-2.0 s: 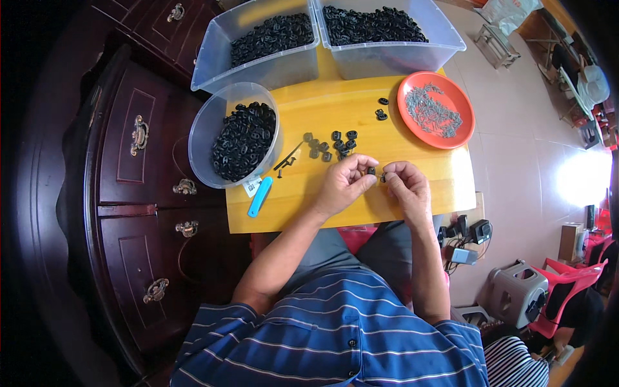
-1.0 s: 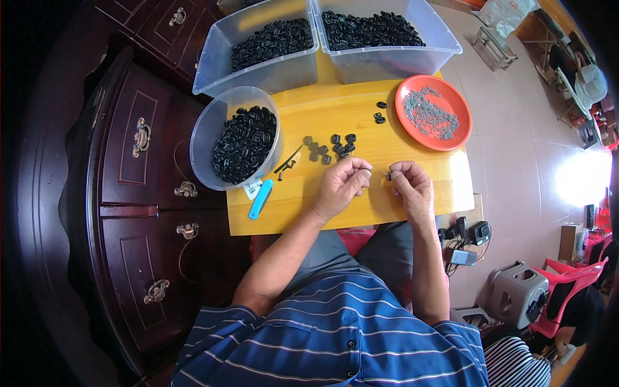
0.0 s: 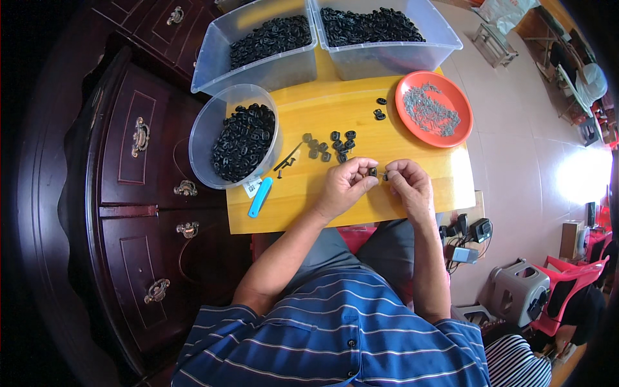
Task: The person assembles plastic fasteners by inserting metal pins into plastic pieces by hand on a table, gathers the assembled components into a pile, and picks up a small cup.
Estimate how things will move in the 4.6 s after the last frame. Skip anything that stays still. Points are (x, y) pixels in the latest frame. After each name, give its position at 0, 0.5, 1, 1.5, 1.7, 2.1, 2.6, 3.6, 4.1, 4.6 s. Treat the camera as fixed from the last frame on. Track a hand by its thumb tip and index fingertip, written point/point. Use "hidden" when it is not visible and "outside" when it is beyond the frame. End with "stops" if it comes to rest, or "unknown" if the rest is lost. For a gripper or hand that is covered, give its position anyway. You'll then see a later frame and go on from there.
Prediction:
left hand: (374, 181)/(376, 166) (374, 183)/(377, 168) (375, 183)/(377, 167) (375, 183)/(377, 168) (376, 184)/(377, 168) (376, 184)/(378, 169) (374, 184)/(379, 170) (384, 181)/(386, 160) (385, 182)/(385, 164) (383, 180)/(384, 165)

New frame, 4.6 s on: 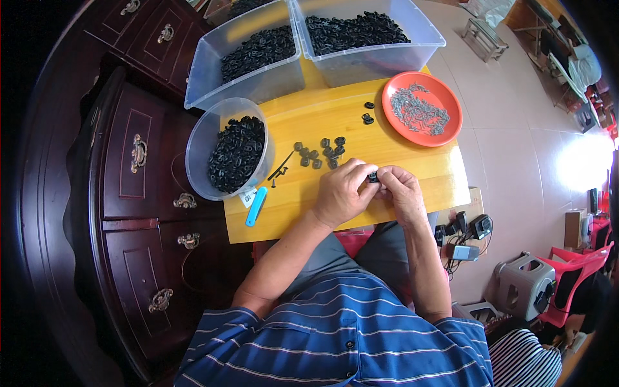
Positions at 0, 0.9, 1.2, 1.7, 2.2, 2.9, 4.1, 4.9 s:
black plastic fastener shell: (372, 177) (372, 176) (372, 175) (372, 176) (372, 178) (372, 175) (342, 153) hidden
black plastic fastener insert: (366, 116) (366, 116) (366, 116) (366, 116) (366, 116) (366, 116) (366, 116) (359, 147)
left hand: (374, 184)/(374, 169) (373, 180)/(374, 169) (373, 181)/(373, 167) (374, 182)/(374, 171) (374, 183)/(374, 173) (375, 183)/(375, 171) (345, 165)/(343, 149) (347, 166)/(346, 163)
right hand: (382, 170)/(374, 178) (382, 171)/(376, 179) (383, 170)/(376, 179) (382, 171)/(375, 180) (380, 172)/(374, 180) (380, 173)/(373, 178) (375, 164)/(375, 162) (366, 154)/(364, 147)

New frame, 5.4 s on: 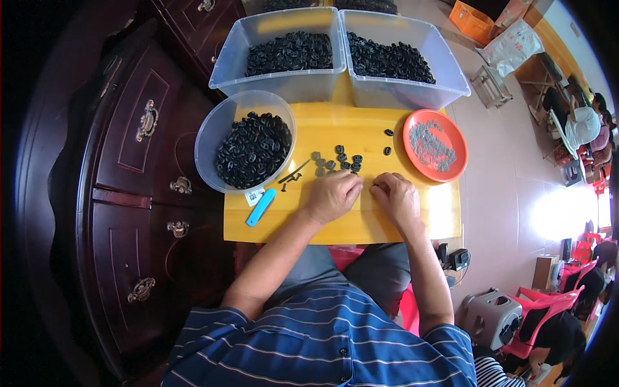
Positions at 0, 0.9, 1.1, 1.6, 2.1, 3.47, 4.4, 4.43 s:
black plastic fastener insert: (369, 176) (362, 189) (362, 189) (355, 183) stops
right hand: (376, 189)/(380, 185) (364, 189)/(366, 189) (380, 185)/(381, 184) (436, 167)/(438, 165) (436, 161)/(442, 163) (364, 186)/(361, 183) stops

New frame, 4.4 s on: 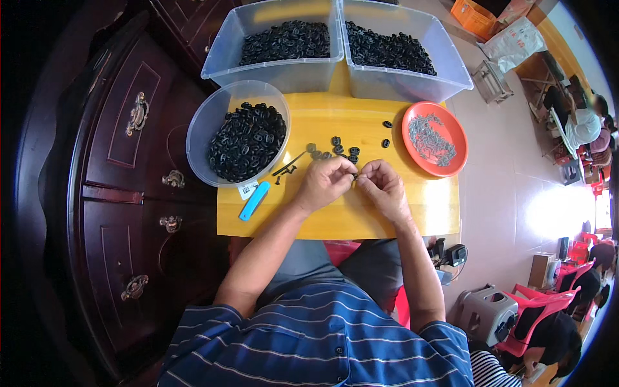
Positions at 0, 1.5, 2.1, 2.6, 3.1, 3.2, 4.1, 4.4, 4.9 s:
black plastic fastener insert: (354, 176) (349, 169) (347, 165) stops
black plastic fastener shell: (385, 143) (385, 141) (375, 153) (363, 168) (360, 169) (360, 169) (361, 169) (373, 170) (362, 170)
left hand: (349, 178)/(353, 175) (347, 174)/(352, 168) (346, 171)/(349, 164) stops
right hand: (361, 179)/(363, 176) (390, 147)/(389, 140) (379, 156)/(387, 156) (364, 172)/(365, 158) (361, 174)/(359, 162) (361, 174)/(359, 164) (363, 172)/(362, 161) (374, 173)/(375, 164) (362, 173)/(362, 163)

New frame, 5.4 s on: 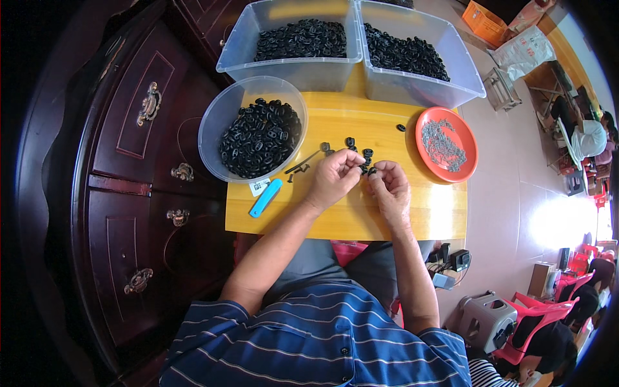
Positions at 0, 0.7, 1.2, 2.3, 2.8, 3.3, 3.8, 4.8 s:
black plastic fastener shell: (371, 171) (369, 172) (368, 178) (375, 191) (370, 201) (355, 225) (345, 240) (347, 240)
pile of assembled black fasteners: (353, 150) (353, 150) (353, 150) (353, 150) (353, 150) (356, 159) (361, 162) (383, 209)
left hand: (358, 171)/(361, 164) (361, 175)/(364, 168) (367, 183)/(372, 172) (381, 199)/(383, 190) (371, 209)/(372, 198) (356, 179)/(348, 144) (358, 152)/(357, 131) (381, 231)/(394, 212)
right hand: (373, 175)/(375, 165) (375, 175)/(372, 168) (376, 177)/(369, 179) (382, 191)/(376, 201) (378, 198)/(370, 207) (336, 253)/(329, 252) (356, 230)/(343, 227) (373, 220)/(346, 220)

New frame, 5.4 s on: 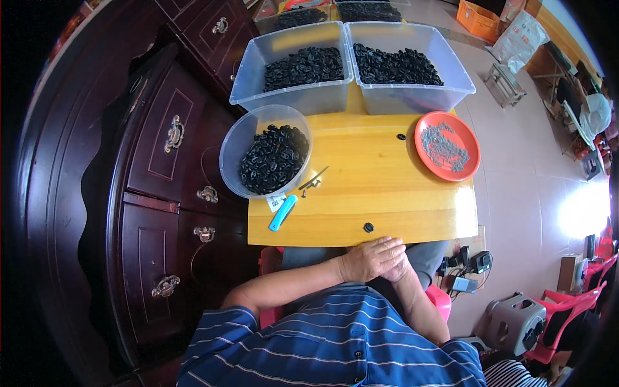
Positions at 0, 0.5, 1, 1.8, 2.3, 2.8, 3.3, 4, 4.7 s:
pile of assembled black fasteners: (382, 239) (376, 257) (378, 269) hidden hidden hidden hidden hidden hidden
handful of black plastic pieces: hidden hidden hidden hidden hidden hidden (390, 86) (402, 63) (385, 163)
left hand: (390, 266)/(403, 252) (381, 243)/(385, 218) (383, 259)/(392, 243) (355, 224)/(357, 216) (357, 226)/(359, 218) (357, 227)/(360, 218) (355, 228)/(357, 219) (356, 222)/(358, 217) (388, 202)/(366, 158)
right hand: (378, 242)/(361, 239) (377, 240)/(365, 236) (379, 246)/(367, 246) (366, 41)/(361, 49) (380, 74)/(381, 70) (368, 84)/(377, 95) (373, 83)/(380, 88) (389, 40)/(391, 50) (379, 152)/(386, 152)

